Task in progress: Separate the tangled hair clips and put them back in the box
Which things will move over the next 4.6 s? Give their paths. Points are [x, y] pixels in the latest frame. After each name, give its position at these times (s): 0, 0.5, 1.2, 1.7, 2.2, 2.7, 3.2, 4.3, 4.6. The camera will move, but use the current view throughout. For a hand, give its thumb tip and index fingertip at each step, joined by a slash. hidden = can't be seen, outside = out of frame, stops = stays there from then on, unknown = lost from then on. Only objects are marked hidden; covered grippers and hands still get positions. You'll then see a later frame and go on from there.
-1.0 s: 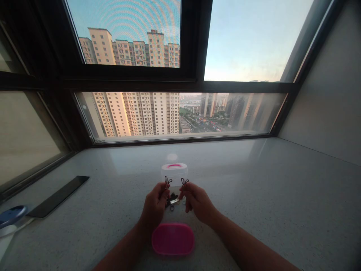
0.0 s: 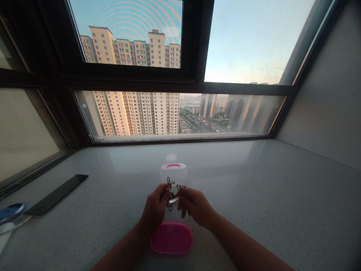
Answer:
black wire bow hair clip: [180, 189] [181, 187] [179, 195] [179, 195] [180, 196] [181, 194] [181, 191] [181, 191] [179, 198]

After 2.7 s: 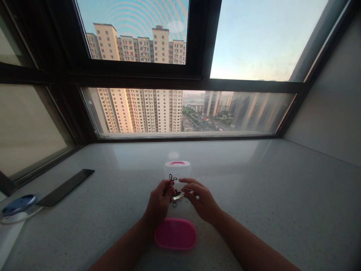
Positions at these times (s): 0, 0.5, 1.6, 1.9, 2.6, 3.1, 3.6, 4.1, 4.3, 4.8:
black wire bow hair clip: [186, 191] [185, 187] [186, 188] [183, 195] [186, 210] [185, 203] [183, 193] [186, 186] [184, 189] [184, 191]
right hand: [187, 193]/[182, 192] [186, 194]/[183, 193] [186, 195]/[188, 199] [184, 200]/[180, 200] [185, 211]/[177, 210] [185, 206]/[179, 203] [184, 197]/[180, 199] [185, 193]/[186, 197] [184, 195]/[187, 200] [186, 199]/[191, 204]

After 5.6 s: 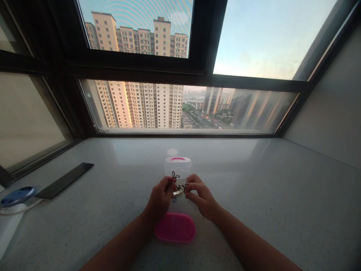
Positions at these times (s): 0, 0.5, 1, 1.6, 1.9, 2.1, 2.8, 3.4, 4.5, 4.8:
black wire bow hair clip: [175, 177] [175, 177] [178, 180] [182, 178] [182, 180] [182, 180] [198, 172] [190, 172] hidden hidden
black wire bow hair clip: [186, 187] [183, 189] [183, 186] [184, 180] [184, 181] [183, 180] [199, 174] [191, 174] hidden hidden
left hand: [175, 186]/[176, 184] [177, 186]/[177, 185] [179, 187]/[179, 185] [182, 191]/[184, 193] [183, 190]/[183, 196] [182, 187]/[182, 194] [168, 177]/[173, 173] [172, 180]/[175, 161] [172, 179]/[177, 173] [171, 176]/[174, 175]
right hand: [186, 193]/[187, 197] [183, 194]/[179, 192] [184, 191]/[181, 188] [184, 186]/[181, 185] [184, 185]/[182, 189] [183, 185]/[183, 189] [197, 176]/[199, 182] [191, 175]/[190, 182] [184, 180]/[179, 178] [184, 193]/[176, 185]

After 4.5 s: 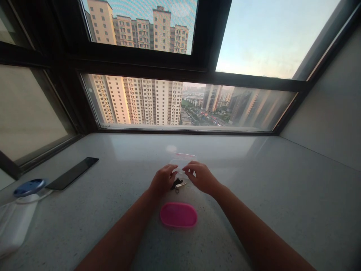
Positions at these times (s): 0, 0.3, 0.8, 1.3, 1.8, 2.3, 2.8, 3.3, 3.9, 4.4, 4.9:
clear plastic box with pink handle: [185, 165] [185, 165] [180, 164] [178, 163] stops
shiny gold hair clip: [180, 185] [180, 185] [183, 186] [181, 187] [185, 178] [191, 175] [185, 182] [187, 185] [189, 179] stops
slim beige hair clip: [166, 189] [166, 189] [166, 189] [166, 189] [166, 189] [166, 189] [165, 188] [178, 180] [178, 175] stops
left hand: [175, 173]/[179, 167] [174, 170]/[177, 169] [170, 167]/[172, 159] [170, 166]/[169, 153] [168, 165]/[171, 159] [170, 176]/[165, 180] [168, 191]/[164, 191] [180, 183]/[175, 184] [180, 177]/[176, 181] [180, 176]/[180, 179] [178, 177]/[179, 177]
right hand: [187, 173]/[182, 171] [186, 185]/[179, 178] [183, 189]/[180, 190] [181, 190]/[175, 187] [186, 179]/[183, 178] [190, 177]/[190, 174] [187, 182]/[187, 180] [186, 187]/[186, 185] [189, 176]/[189, 182] [188, 178]/[188, 180] [186, 183]/[187, 182]

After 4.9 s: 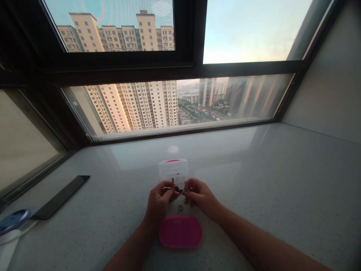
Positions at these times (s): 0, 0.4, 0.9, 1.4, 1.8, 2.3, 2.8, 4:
right hand: [184, 193]/[185, 191] [185, 188]/[185, 190] [183, 190]/[186, 190] [185, 196]/[185, 192] [184, 199]/[183, 190] [180, 198]/[182, 195] [183, 193]/[182, 191] [180, 197]/[180, 198]

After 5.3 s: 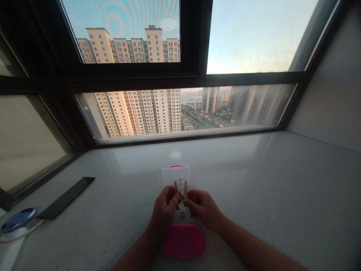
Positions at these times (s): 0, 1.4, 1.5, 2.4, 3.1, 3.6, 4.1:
shiny gold hair clip: [186, 190] [185, 198] [185, 198] [185, 198] [185, 194] stops

